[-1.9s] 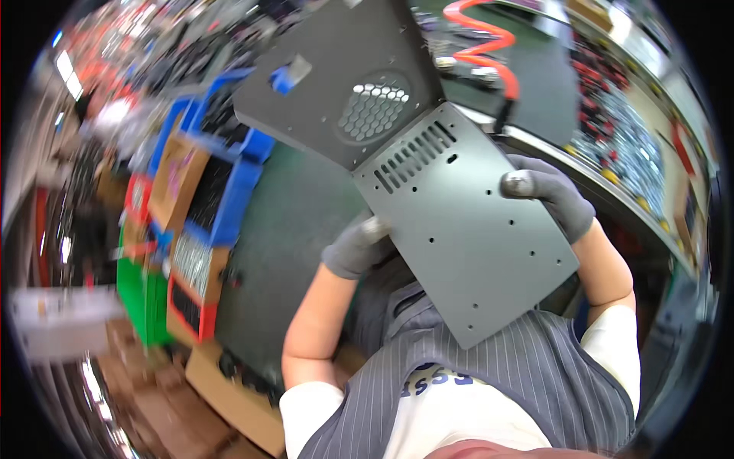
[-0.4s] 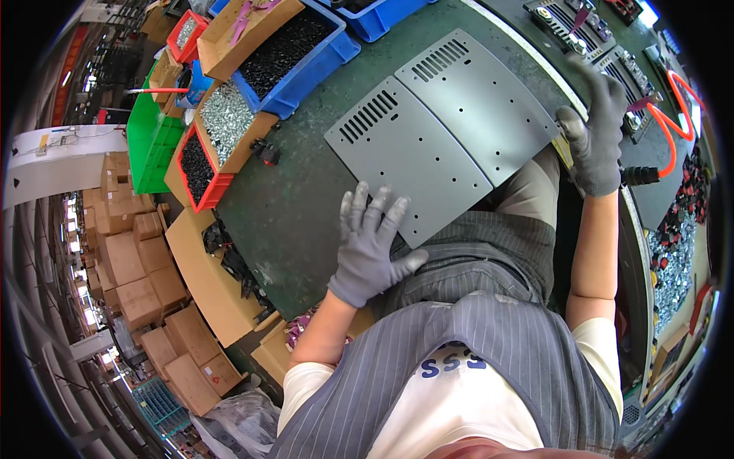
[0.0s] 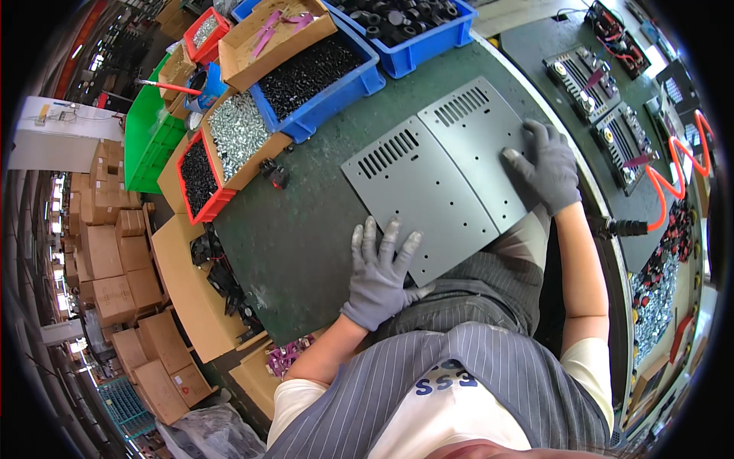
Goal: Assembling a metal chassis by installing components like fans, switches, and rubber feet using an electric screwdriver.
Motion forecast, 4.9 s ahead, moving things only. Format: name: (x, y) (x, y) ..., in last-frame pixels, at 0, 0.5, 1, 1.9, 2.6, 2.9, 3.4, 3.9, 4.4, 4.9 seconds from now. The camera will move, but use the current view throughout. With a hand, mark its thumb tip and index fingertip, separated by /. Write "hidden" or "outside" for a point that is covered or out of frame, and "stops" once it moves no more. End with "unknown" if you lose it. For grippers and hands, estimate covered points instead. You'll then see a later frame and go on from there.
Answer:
left hand: (433, 287)/(416, 232) (435, 289)/(424, 237) (438, 290)/(427, 239) (434, 291)/(422, 237) (444, 198)/(434, 148) (435, 201)/(429, 156) (452, 205)/(444, 157) (431, 167)/(422, 154) (395, 139)/(388, 131) (404, 192)/(398, 171)
right hand: (510, 150)/(532, 119) (369, 38)/outside (390, 22)/(378, 5) (434, 99)/(427, 82) (467, 207)/(473, 130) (489, 182)/(489, 149) (479, 157)/(474, 140) (464, 151)/(450, 135) (426, 128)/(420, 124) (442, 109)/(442, 103)

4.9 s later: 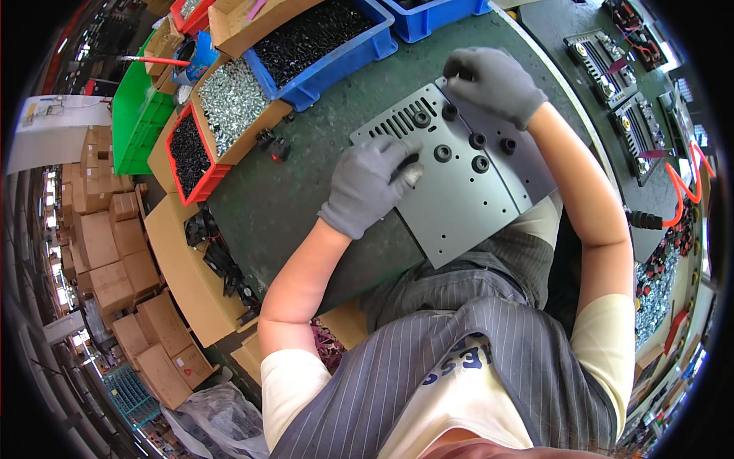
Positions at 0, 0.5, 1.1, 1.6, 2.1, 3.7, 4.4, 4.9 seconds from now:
black pneumatic screwdriver: (621, 224) (621, 224) (621, 224) (621, 224) (603, 222) (649, 268) (596, 198) (586, 226)
handful of silver screws: hidden hidden hidden hidden hidden (225, 138) (436, 229) (442, 241)
left hand: (418, 168)/(412, 145) (420, 148)/(421, 129) (419, 147)/(421, 128) (216, 135)/(213, 120) (237, 81)/(227, 76) (207, 117)/(214, 101) (432, 199)/(453, 193) (441, 210)/(465, 209)
right hand: (460, 81)/(459, 74) outside (514, 110)/(510, 97) (589, 237)/(592, 228) (607, 219)/(611, 200) (631, 226)/(654, 213) (620, 230)/(634, 182) (580, 296)/(601, 202)

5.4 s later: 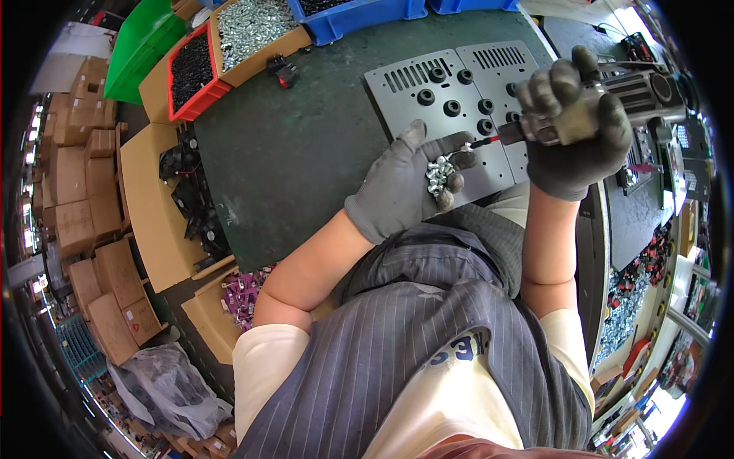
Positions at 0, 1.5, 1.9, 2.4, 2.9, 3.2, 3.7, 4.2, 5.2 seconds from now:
black pneumatic screwdriver: (591, 112) outside (385, 1) (516, 3) (587, 107) (587, 116) (591, 111) (568, 52) outside
handful of silver screws: (439, 174) hidden hidden (341, 93) (400, 152) (414, 159) (437, 154) hidden hidden
black round rubber foot: (425, 98) (378, 86) (376, 86) (384, 82) stops
black round rubber foot: (437, 75) (437, 75) (437, 75) (437, 75) (437, 75) (437, 75) (437, 75) (428, 75) (449, 63)
left hand: (423, 123)/(469, 143) (395, 96)/(381, 82) (394, 94)/(379, 86) (342, 68)/(355, 62) (406, 115)/(423, 114) (421, 124)/(442, 125) (437, 112)/(466, 129) (436, 85)/(426, 67) (451, 72)/(446, 61)
right hand: (620, 120)/(576, 47) (370, 16)/outside (348, 34)/(352, 17) (481, 16)/outside (586, 115)/(563, 45) (586, 129)/(574, 63) (605, 123)/(588, 67) (569, 43)/(555, 22) outside

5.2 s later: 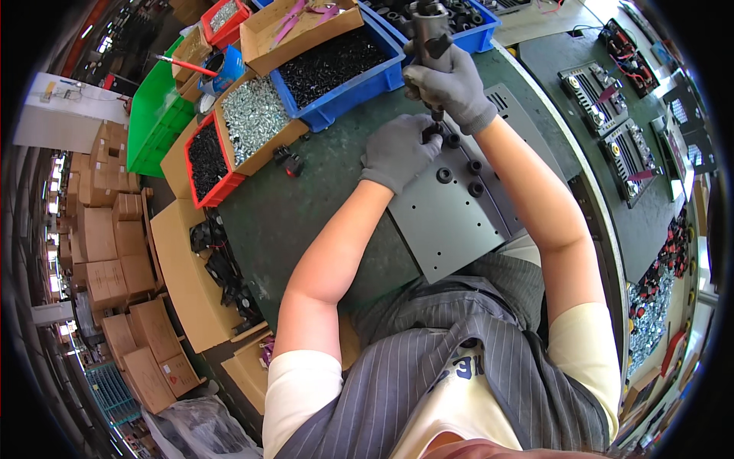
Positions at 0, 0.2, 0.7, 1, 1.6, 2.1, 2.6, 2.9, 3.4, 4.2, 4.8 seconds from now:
black pneumatic screwdriver: (434, 52) (523, 72) (581, 182) (587, 207) (564, 99) (475, 48) (458, 40) (565, 87) (600, 194) (611, 208) (617, 210)
handful of silver screws: hidden (389, 129) (427, 219) (438, 231) hidden hidden hidden (399, 125) (458, 229) (482, 234) (486, 234)
black round rubber foot: (453, 141) (453, 141) (453, 141) (453, 141) (446, 133) (451, 121) (452, 116) (456, 121) stops
left hand: (439, 136)/(433, 125) (400, 106)/(404, 100) (430, 189)/(450, 186) (443, 197)/(468, 197) (450, 139)/(443, 124) (457, 128)/(447, 115) (456, 123)/(444, 114) (404, 103)/(415, 97) (463, 187)/(474, 217) (492, 189)/(496, 220) (502, 190)/(502, 227)
right hand: (412, 71)/(411, 52) (504, 77)/(484, 42) (583, 190)/(574, 129) (584, 220)/(582, 153) (560, 90)/(548, 67) (451, 56)/(451, 43) (439, 56)/(441, 36) (551, 87)/(532, 48) (613, 202)/(601, 137) (624, 219)/(617, 159) (624, 228)/(625, 168)

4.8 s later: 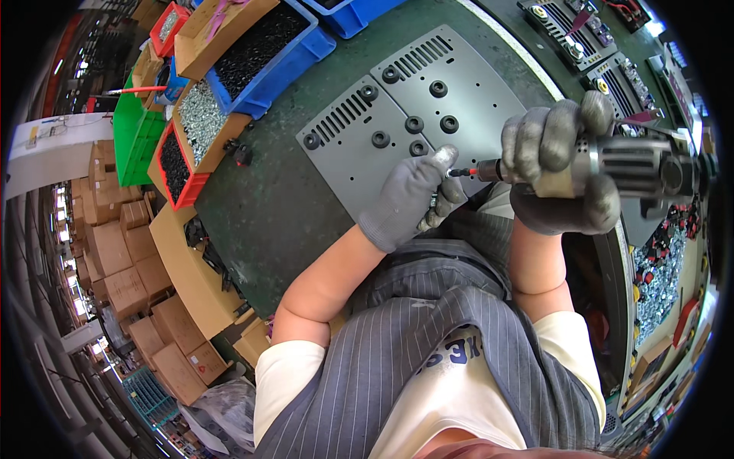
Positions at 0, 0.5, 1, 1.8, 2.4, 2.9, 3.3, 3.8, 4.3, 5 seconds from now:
black pneumatic screwdriver: (591, 169) (582, 50) outside outside (562, 179) (555, 221) (544, 243) (622, 177) (637, 124) (585, 86)
handful of silver screws: (436, 200) hidden hidden hidden (362, 141) (414, 215) (431, 220) hidden hidden (441, 141)
black round rubber foot: (448, 124) (448, 124) (448, 124) (448, 124) (448, 124) (448, 124) (448, 124) (448, 124) (528, 134) (534, 139)
black round rubber foot: (438, 88) (440, 90) (450, 44) stops
left hand: (449, 147)/(459, 189) (444, 97)/(434, 85) (454, 48)/(444, 39) (462, 45)/(451, 36) (368, 107)/(387, 102) (415, 174)/(440, 186) (435, 175)/(458, 190) (464, 138)/(450, 114) (536, 140)/(528, 125) (453, 113)/(466, 110)
right hand: (605, 196)/(599, 106) (583, 39)/(564, 15) outside outside (532, 196)/(528, 126) (546, 247)/(567, 149) (535, 268)/(568, 176) (650, 186)/(639, 122) (632, 119)/(631, 80) (562, 83)/(557, 58)

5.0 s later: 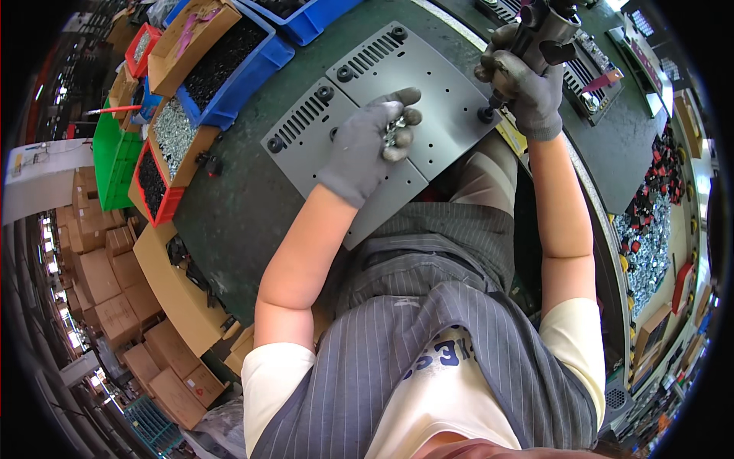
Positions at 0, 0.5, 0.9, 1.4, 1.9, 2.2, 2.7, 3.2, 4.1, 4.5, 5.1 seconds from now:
black pneumatic screwdriver: (530, 55) (564, 91) (533, 142) (557, 121) (554, 118) (495, 97) (469, 80) (500, 92) (488, 148) (534, 128) (449, 123)
handful of silver screws: (393, 131) (364, 167) (392, 197) hidden hidden hidden hidden (341, 166) (382, 208) hidden hidden
black round rubber foot: (370, 117) (370, 117) (370, 117) (370, 117) (426, 151) (436, 161) (434, 154) (424, 165) (424, 165) (424, 165) hidden
black round rubber foot: (374, 140) (374, 140) (374, 140) (374, 140) (374, 140) (374, 140) (374, 140) (374, 140) (374, 140) (384, 146) (417, 181)
left hand: (401, 101)/(416, 98) (364, 128)/(376, 117) (395, 155)/(421, 150) (413, 150)/(410, 144) (432, 159)/(424, 144) (444, 170)/(431, 157) (441, 164)/(425, 155) (335, 134)/(355, 122) (381, 162)/(411, 183) (394, 157)/(385, 135) (420, 190)/(408, 174)
right hand: (505, 55)/(499, 34) (574, 107)/(534, 25) (558, 154)/(535, 52) (593, 122)/(561, 68) (547, 123)/(528, 66) (458, 110)/(458, 65) (435, 116)/(422, 73) (499, 111)/(453, 37) (500, 161)/(477, 67) (546, 136)/(515, 73) (408, 162)/(405, 119)

